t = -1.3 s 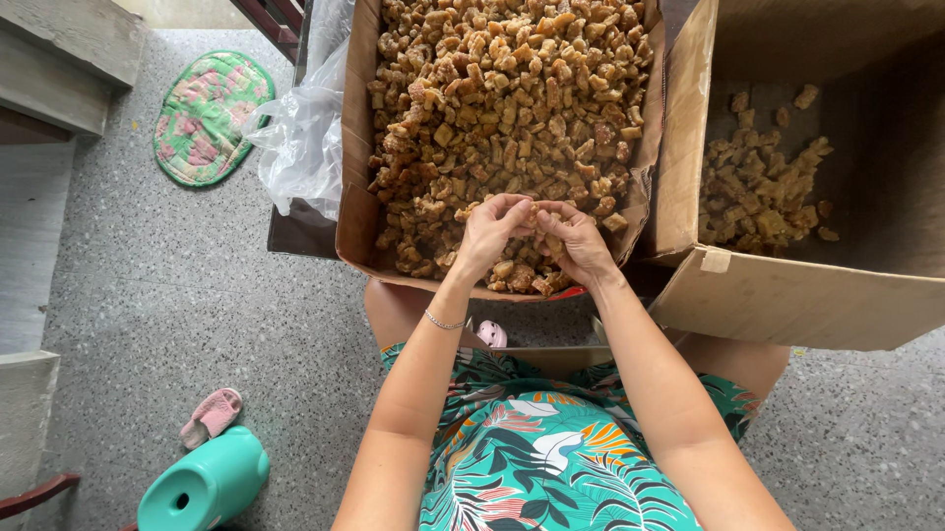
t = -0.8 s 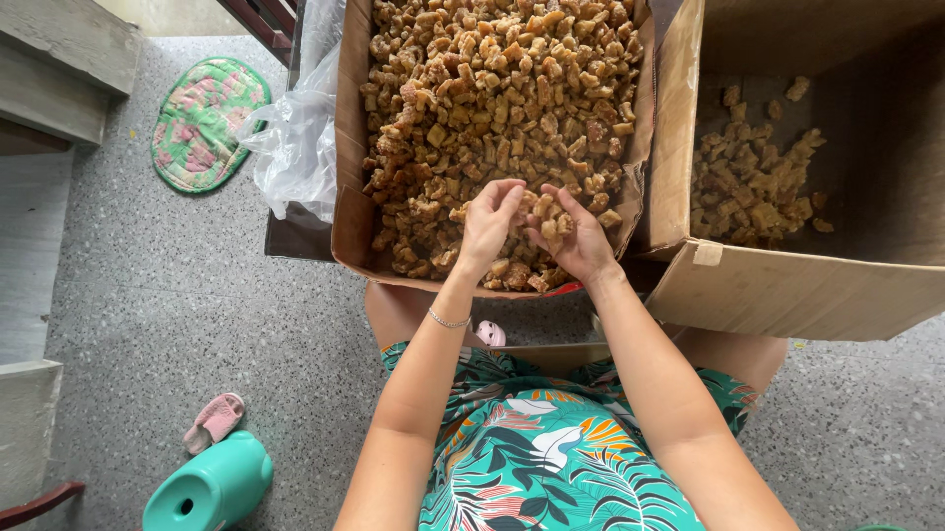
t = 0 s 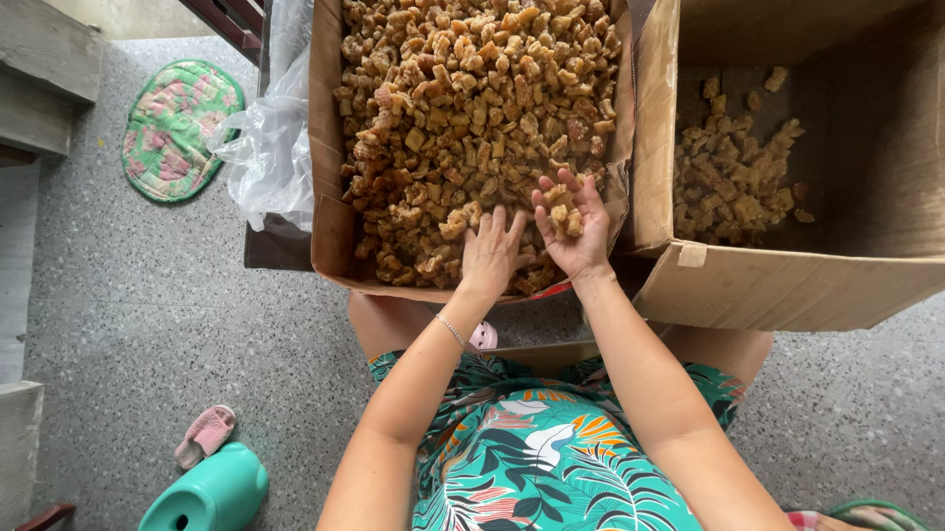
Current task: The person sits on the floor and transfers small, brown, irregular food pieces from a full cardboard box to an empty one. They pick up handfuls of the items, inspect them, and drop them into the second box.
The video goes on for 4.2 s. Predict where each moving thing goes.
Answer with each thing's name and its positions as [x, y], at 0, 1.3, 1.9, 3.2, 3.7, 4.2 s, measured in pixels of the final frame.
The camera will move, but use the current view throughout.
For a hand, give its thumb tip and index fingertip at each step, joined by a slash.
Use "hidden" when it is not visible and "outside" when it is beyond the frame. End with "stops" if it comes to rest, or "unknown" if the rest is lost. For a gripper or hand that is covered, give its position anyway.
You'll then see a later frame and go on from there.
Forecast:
handful of brown food pieces: [561, 211] [541, 220] [538, 219] [541, 221] [734, 146] hidden
handful of brown food pieces: hidden hidden hidden hidden [500, 213] [519, 201]
left hand: [531, 259]/[519, 209] [514, 172]/[534, 173] [521, 209]/[513, 194] [512, 183]/[520, 176] [489, 197]/[503, 180] [490, 171]/[523, 166]
right hand: [593, 181]/[565, 176] [570, 175]/[536, 180] [553, 188]/[533, 181] [564, 186]/[539, 194] [783, 114]/[746, 124] [596, 162]/[601, 142]

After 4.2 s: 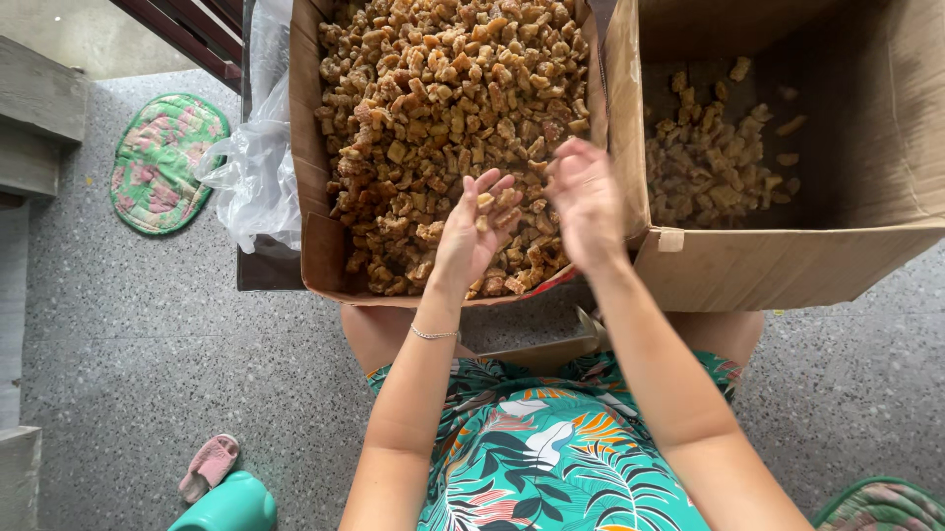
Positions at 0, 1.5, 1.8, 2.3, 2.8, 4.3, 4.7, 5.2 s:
handful of brown food pieces: [495, 208] [526, 217] [519, 229] [506, 217] [511, 219] [524, 214] [526, 212] [520, 219]
left hand: [463, 182]/[496, 175] [462, 214]/[455, 186] [477, 215]/[469, 189] [459, 191]/[474, 196] [487, 207]/[489, 189] [506, 209]/[502, 190] [477, 200]/[487, 185] [496, 189]/[504, 183]
right hand: [561, 165]/[566, 146] [533, 185]/[515, 183] [523, 189]/[502, 187] [514, 201]/[502, 188] [530, 181]/[496, 189] [544, 182]/[512, 181] [561, 175]/[522, 175] [541, 176]/[504, 196]

